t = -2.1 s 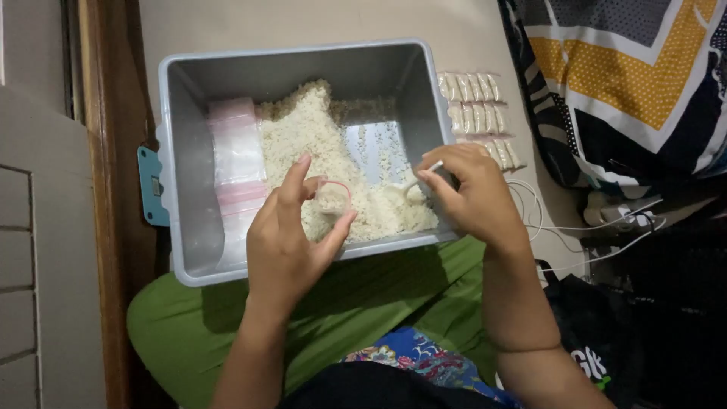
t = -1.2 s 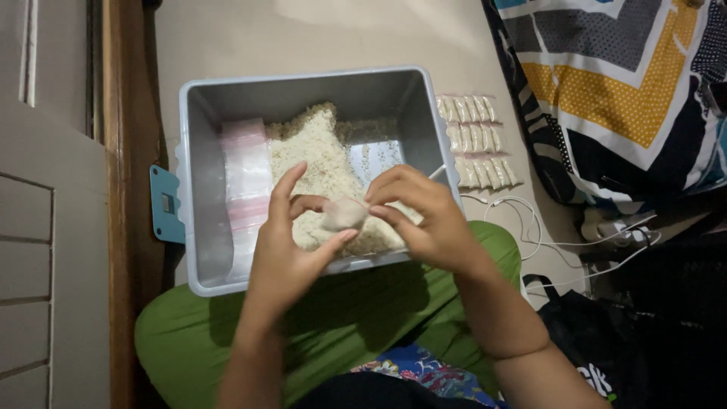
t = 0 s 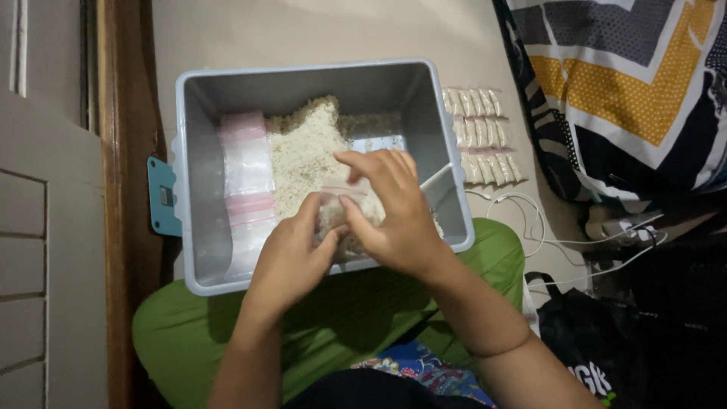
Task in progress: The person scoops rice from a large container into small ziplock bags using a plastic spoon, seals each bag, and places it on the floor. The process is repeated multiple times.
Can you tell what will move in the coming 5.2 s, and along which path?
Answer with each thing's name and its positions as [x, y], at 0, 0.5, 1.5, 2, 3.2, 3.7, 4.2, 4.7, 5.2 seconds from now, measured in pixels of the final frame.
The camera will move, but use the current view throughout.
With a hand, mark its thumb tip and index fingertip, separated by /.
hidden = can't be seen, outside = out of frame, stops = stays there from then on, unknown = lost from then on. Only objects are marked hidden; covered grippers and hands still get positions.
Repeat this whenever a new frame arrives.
small ziplock bag of rice: [337, 212] [334, 208] [341, 220] [342, 215] [355, 217] [346, 211] [343, 195] [350, 204] [363, 227]
left hand: [347, 238]/[335, 204] [341, 223]/[330, 198] [324, 212]/[337, 208] [330, 211]/[326, 213] [331, 220]/[331, 222] [355, 244]/[335, 238] [349, 227]/[338, 234] [360, 223]/[356, 223] [355, 222]/[357, 220]
right hand: [344, 201]/[336, 156] [361, 195]/[355, 161] [363, 200]/[355, 200] [362, 201]/[360, 207] [381, 195]/[378, 202] [383, 195]/[370, 191] [366, 228]/[368, 228] [360, 229]/[360, 214] [365, 214]/[360, 217]

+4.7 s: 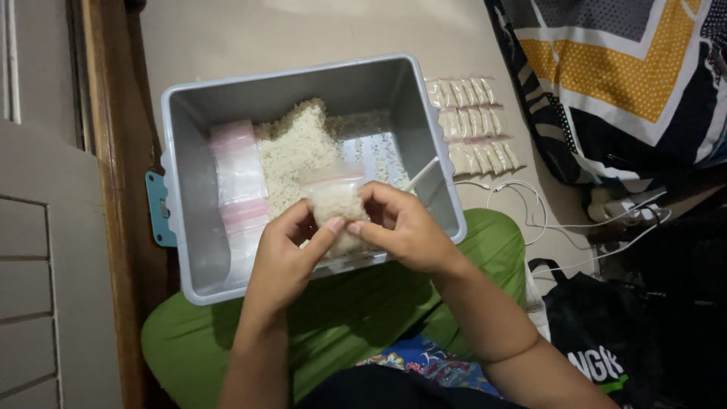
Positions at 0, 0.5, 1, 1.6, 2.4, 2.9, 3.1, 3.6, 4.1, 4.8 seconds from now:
small ziplock bag of rice: [336, 202] [349, 225] [354, 227] [349, 216] [324, 194] [326, 191] [329, 197] [334, 208] [349, 222] [353, 236]
left hand: [347, 221]/[343, 221] [341, 220]/[344, 218] [347, 213]/[352, 212] [345, 211]/[344, 201] [330, 216]/[323, 201] [335, 222]/[322, 195] [338, 225]/[322, 191] [342, 225]/[330, 191] [340, 223]/[337, 197] [340, 220]/[343, 213]
right hand: [348, 227]/[347, 212] [349, 211]/[345, 215] [350, 200]/[346, 203] [347, 201]/[348, 209] [344, 219]/[354, 236] [341, 223]/[351, 237] [333, 222]/[344, 225] [343, 217]/[332, 219] [347, 212]/[336, 215] [349, 210]/[342, 223]

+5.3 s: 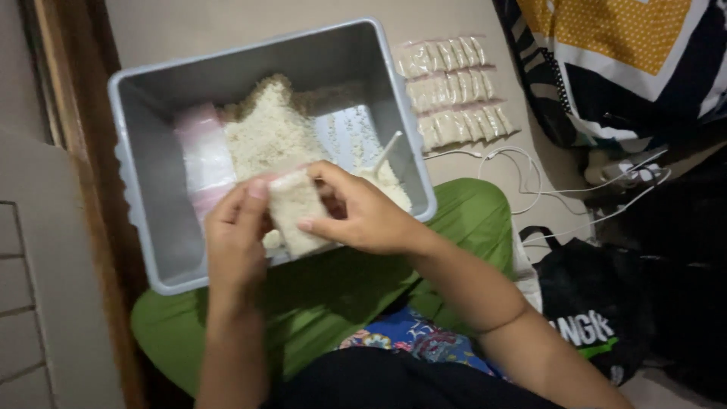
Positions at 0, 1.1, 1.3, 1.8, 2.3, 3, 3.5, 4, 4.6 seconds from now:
small ziplock bag of rice: [298, 212] [477, 134] [472, 126] [464, 122] stops
small ziplock bag of rice: hidden hidden hidden hidden hidden hidden hidden [218, 230] [231, 213]
left hand: [259, 186]/[277, 180] [465, 122]/[463, 121] [460, 111]/[457, 113] [452, 108]/[448, 111] [447, 109]/[446, 110] [443, 101]/[442, 102] [547, 92]/[545, 99] [393, 194]/[391, 202] [216, 196]/[216, 198]
right hand: [295, 226]/[290, 186] [488, 141]/[491, 135] [482, 133]/[488, 132] [476, 128]/[484, 133] [476, 131]/[484, 130] [485, 126]/[491, 127] [502, 120]/[503, 125] [388, 186]/[385, 198] [302, 214]/[306, 206]

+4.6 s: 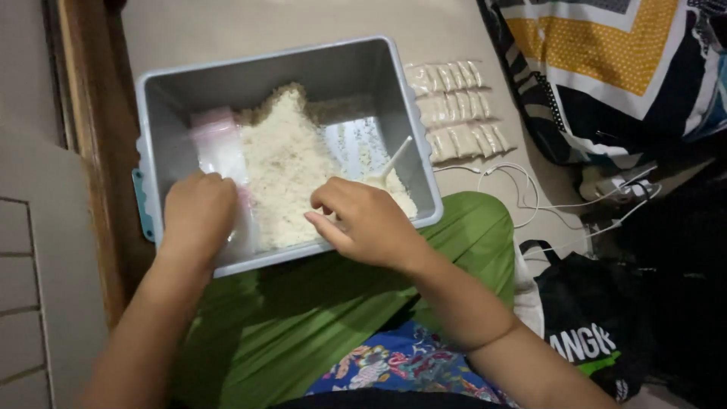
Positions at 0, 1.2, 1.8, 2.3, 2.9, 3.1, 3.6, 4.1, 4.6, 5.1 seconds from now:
white plastic spoon: [391, 162] [391, 162] [391, 162] [391, 162] [391, 162] [391, 162] [391, 162] [391, 162] [391, 162] [373, 136]
small ziplock bag of rice: [236, 218] [325, 173] [308, 168] [304, 169] [302, 156] [329, 182] [313, 164] [311, 172] [310, 176] [287, 168]
left hand: [221, 202]/[221, 204] [311, 201]/[281, 176] [330, 205]/[305, 189] [307, 198]/[304, 170] [345, 221]/[332, 162] [333, 214]/[332, 158] [338, 200]/[323, 176] [334, 197]/[315, 168] [327, 200]/[296, 166] [317, 196]/[277, 153]
right hand: [311, 215]/[315, 207] [319, 212]/[314, 197] [319, 208]/[314, 212] [327, 193]/[326, 200] [344, 188]/[349, 198] [340, 188]/[337, 195] [328, 193]/[333, 189] [330, 190]/[322, 189] [405, 145]/[407, 137] [385, 120]/[384, 111]

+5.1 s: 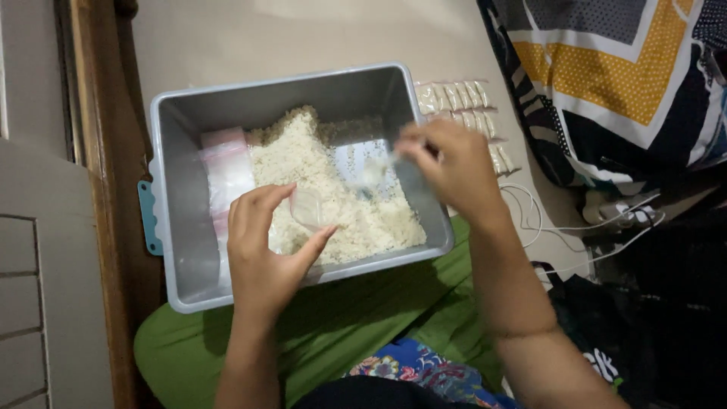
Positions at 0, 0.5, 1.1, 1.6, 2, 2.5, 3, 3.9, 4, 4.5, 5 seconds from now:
white plastic spoon: [386, 164] [351, 148] [410, 206] [424, 177] [349, 223] [357, 127] [394, 221] [423, 183] [427, 178] [365, 205] [363, 215]
small ziplock bag of rice: [307, 207] [308, 208] [316, 211] [323, 216] [320, 220] [320, 216] [320, 212] [319, 213] [320, 213] stops
left hand: [332, 228]/[293, 186] [333, 227]/[295, 187] [338, 233]/[300, 184] [342, 240]/[314, 195] [338, 237]/[315, 193] [341, 234]/[313, 197] [340, 230]/[310, 195] [337, 232]/[310, 191] [337, 233]/[311, 190] [339, 236]/[309, 183] [338, 231]/[319, 191]
right hand: [400, 150]/[399, 141] [368, 154]/[362, 154] [416, 190]/[410, 199] [484, 132]/[465, 142] [388, 245]/[374, 236] [379, 128]/[369, 129] [414, 217]/[408, 220] [459, 144]/[445, 154] [471, 139]/[456, 147] [409, 209]/[400, 208] [422, 235]/[410, 242]

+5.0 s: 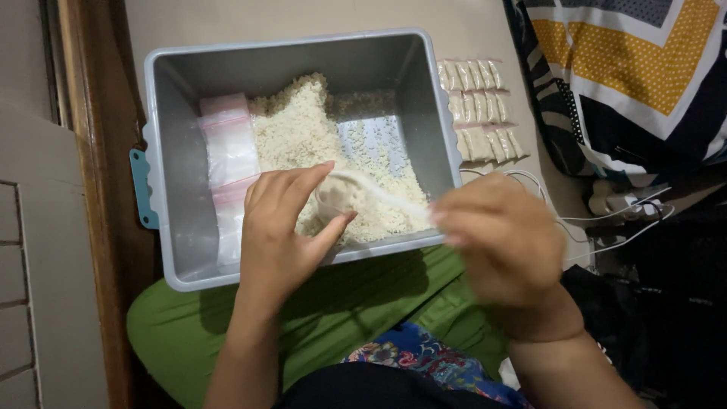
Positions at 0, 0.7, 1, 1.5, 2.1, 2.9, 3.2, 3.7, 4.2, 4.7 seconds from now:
white plastic spoon: [386, 197] [408, 216] [423, 213] [442, 173] [391, 183] [425, 172] [429, 165] hidden hidden hidden
small ziplock bag of rice: [335, 198] [332, 199] [331, 196] [332, 197] [333, 199] [332, 195] [335, 198] [336, 204] [350, 199] [336, 192]
left hand: [349, 213]/[331, 169] [348, 211]/[329, 169] [348, 213]/[324, 166] [349, 214]/[325, 170] [351, 217]/[309, 149] [347, 212]/[308, 150] [349, 213]/[309, 151] [343, 216]/[328, 162] [351, 226]/[353, 177] [343, 214]/[339, 209]
right hand: [451, 222]/[436, 228] [433, 220]/[422, 225] [445, 195]/[434, 207] [480, 131]/[467, 144] [431, 182]/[418, 184] [440, 150]/[439, 166] [453, 141]/[458, 114] [354, 198]/[346, 195] [371, 183]/[371, 179] [401, 188]/[365, 176]

